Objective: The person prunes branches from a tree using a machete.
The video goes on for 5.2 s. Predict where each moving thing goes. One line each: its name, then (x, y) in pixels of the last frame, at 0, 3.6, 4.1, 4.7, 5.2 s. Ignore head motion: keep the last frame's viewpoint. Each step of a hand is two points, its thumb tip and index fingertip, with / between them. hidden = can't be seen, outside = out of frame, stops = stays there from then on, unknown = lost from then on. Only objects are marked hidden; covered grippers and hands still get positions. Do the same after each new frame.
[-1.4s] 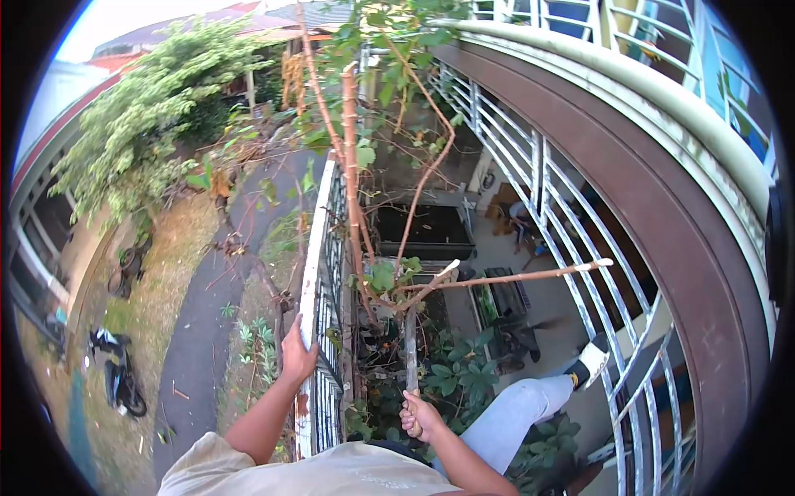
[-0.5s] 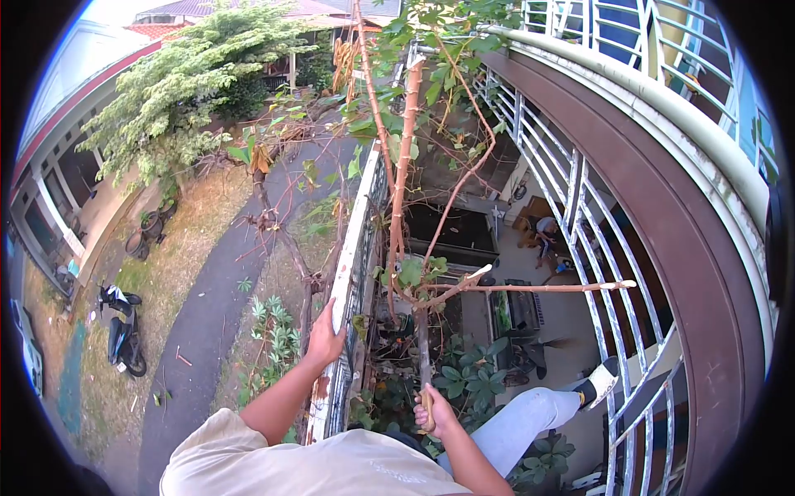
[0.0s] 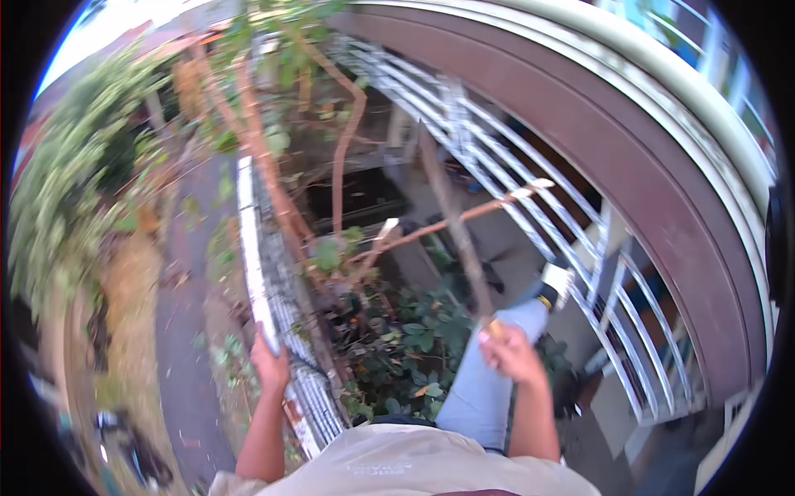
left hand: (281, 347)/(258, 325) (281, 332)/(267, 311) (278, 296)/(261, 276) (264, 248)/(239, 243) (267, 249)/(245, 243)
right hand: (483, 334)/(487, 343) (618, 91)/(627, 98) (613, 102)/(617, 109) (654, 81)/(661, 90) outside

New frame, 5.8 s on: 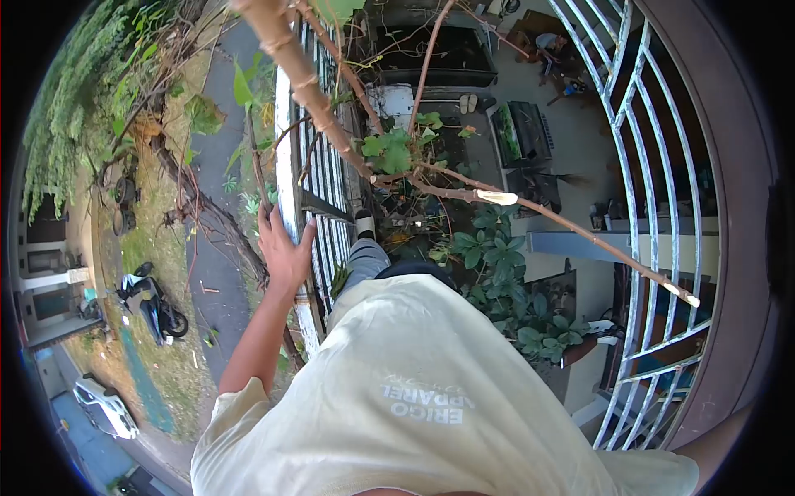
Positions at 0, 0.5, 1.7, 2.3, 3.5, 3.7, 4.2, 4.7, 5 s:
long knobby branch: (344, 69) (344, 69) (303, 10) (283, 42) (307, 59) (300, 58) (325, 59) (277, 25) (277, 19)
left hand: (311, 223)/(276, 204) (293, 217)/(257, 199) outside (285, 24)/(282, 31) (272, 27)/(277, 31) (270, 31)/(275, 33) (284, 15)/(288, 21) (287, 13)/(289, 15) (299, 6)/(296, 14)

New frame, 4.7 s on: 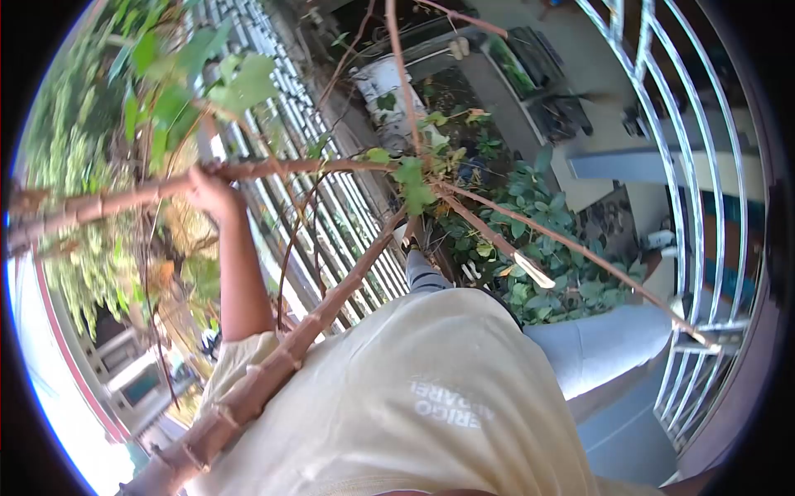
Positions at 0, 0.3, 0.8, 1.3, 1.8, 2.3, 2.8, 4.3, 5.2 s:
machete with wooden handle: hidden hidden (524, 108) (428, 175) (433, 195) (390, 77) (449, 199) hidden (584, 211)
long knobby branch: (199, 180) (192, 187) (198, 219) (189, 234) (189, 243) (185, 248) (213, 241) (121, 423) (162, 374)
left hand: (197, 163)/(201, 164) (199, 164)/(204, 173) (198, 200)/(203, 207) (200, 211)/(201, 219) (203, 219)/(207, 226) (198, 219)/(206, 226) (208, 220)/(222, 228) (141, 405)/(144, 405) (193, 371)/(190, 367)

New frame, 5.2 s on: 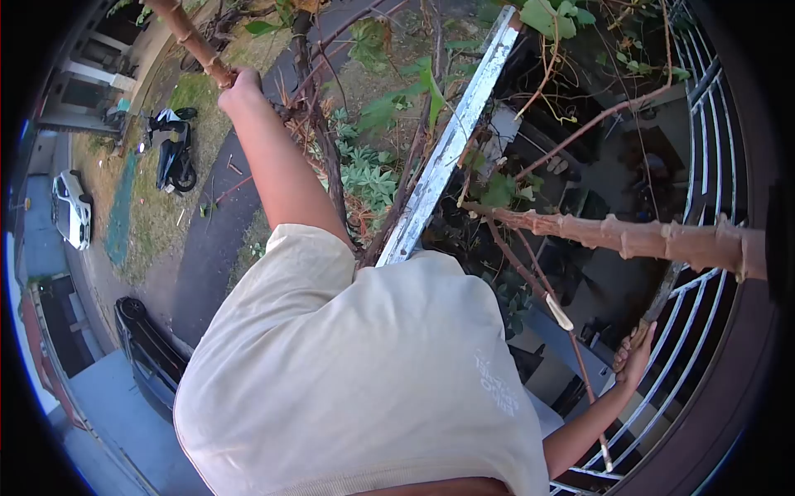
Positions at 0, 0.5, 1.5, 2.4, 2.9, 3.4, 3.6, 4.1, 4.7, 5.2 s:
machete with wooden handle: (656, 304) (643, 280) (588, 274) (512, 315) (523, 303) (685, 310) (658, 321) (501, 213) (609, 171) (484, 209)
long knobby branch: (199, 47) (180, 259) hidden hidden hidden hidden hidden hidden hidden hidden
thick knobby branch: (621, 237) (621, 237) (621, 237) (621, 237) (621, 237) (530, 55) (529, 40) (549, 42) (542, 45) (525, 58)
left hand: (226, 87)/(228, 82) (235, 228)/(211, 225) unknown
right hand: (657, 322)/(636, 334) (647, 298)/(629, 314) (577, 312)/(557, 322) (512, 340)/(508, 343) (517, 325)/(508, 348) (684, 320)/(665, 298) (631, 286)/(619, 262) (502, 222)/(491, 238) (590, 208)/(565, 222) (488, 219)/(474, 237)

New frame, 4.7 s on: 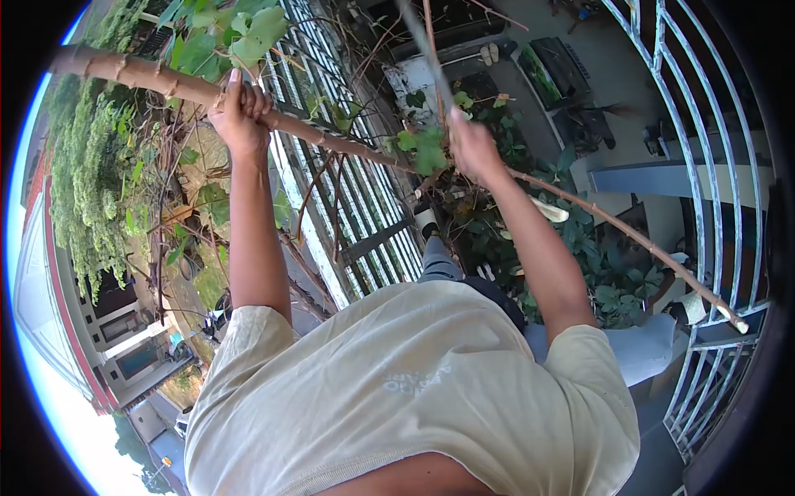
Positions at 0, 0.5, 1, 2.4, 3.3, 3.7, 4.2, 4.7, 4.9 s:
machete with wooden handle: (430, 60) (416, 195) hidden hidden (454, 140) (402, 161) (446, 139) (495, 162) (485, 168)
thick knobby branch: (236, 102) (237, 123) (264, 70) (277, 55) (308, 41) (348, 26) outside (118, 11) (100, 69)
left hand: (232, 73)/(237, 102) (241, 109)/(246, 137) (276, 46)/(272, 75) (282, 15)/(272, 41) outside outside outside unknown
right hand: (457, 111)/(457, 148) (425, 200)/(435, 222) (462, 173)/(473, 187) (457, 142)/(473, 150) (456, 160)/(442, 177) (419, 173)/(405, 193) (462, 172)/(450, 195) (510, 201)/(497, 227) (503, 207)/(493, 232)

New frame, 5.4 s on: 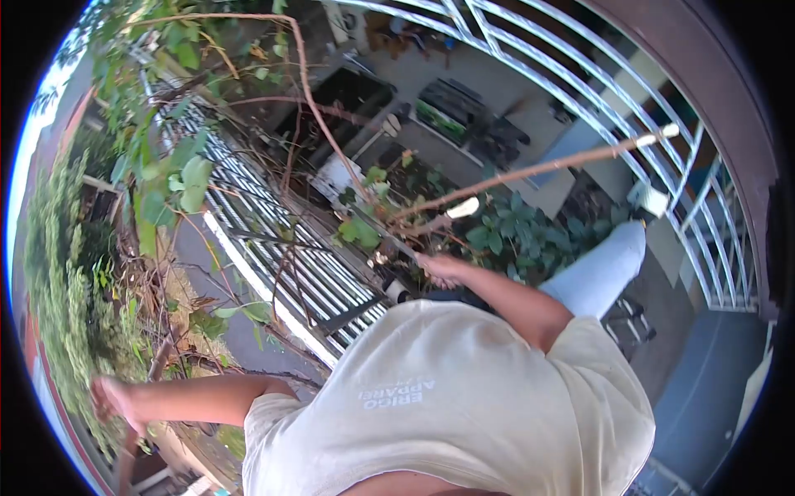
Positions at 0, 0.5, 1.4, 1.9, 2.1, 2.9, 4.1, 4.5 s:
machete with wooden handle: (397, 244) (419, 273) (415, 273) (380, 231) (357, 135) (376, 211) (475, 105) (463, 138)
thin straight branch: (540, 169) (540, 169) (375, 96) (223, 197) (221, 210) (209, 216) (121, 307) hidden
left hand: (140, 439)/(106, 423) (445, 114)/(443, 102) (390, 81)/(395, 98) (221, 180)/(241, 178) (213, 194)/(229, 193) (192, 209)/(210, 205) (124, 349)/(110, 259) (247, 218)/(230, 215)
right hand: (415, 253)/(427, 276) (440, 278)/(457, 278) (446, 282)/(459, 289) (403, 248)/(408, 268) (366, 174)/(358, 193) (393, 225)/(403, 245) (495, 126)/(483, 151) (483, 155)/(471, 173)

